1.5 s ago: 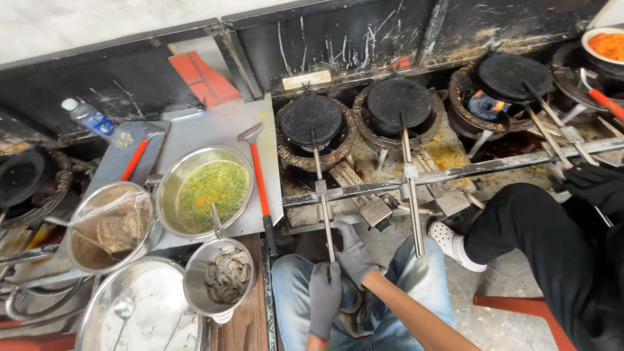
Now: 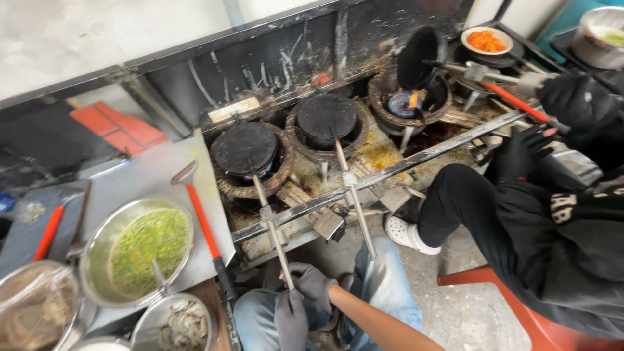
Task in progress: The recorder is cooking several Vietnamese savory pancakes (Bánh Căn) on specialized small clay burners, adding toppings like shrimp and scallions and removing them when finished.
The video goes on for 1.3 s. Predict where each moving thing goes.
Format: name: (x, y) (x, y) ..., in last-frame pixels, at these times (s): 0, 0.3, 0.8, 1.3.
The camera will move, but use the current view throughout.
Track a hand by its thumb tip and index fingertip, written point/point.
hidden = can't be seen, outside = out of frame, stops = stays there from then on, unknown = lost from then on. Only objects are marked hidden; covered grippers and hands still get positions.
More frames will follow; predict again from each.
metal spatula with orange handle and black grip: (204, 225) (204, 225) (201, 226) (243, 246)
left hand: (292, 293)/(298, 297) (291, 295)/(296, 299) (235, 276)/(208, 274) (261, 314)/(269, 310)

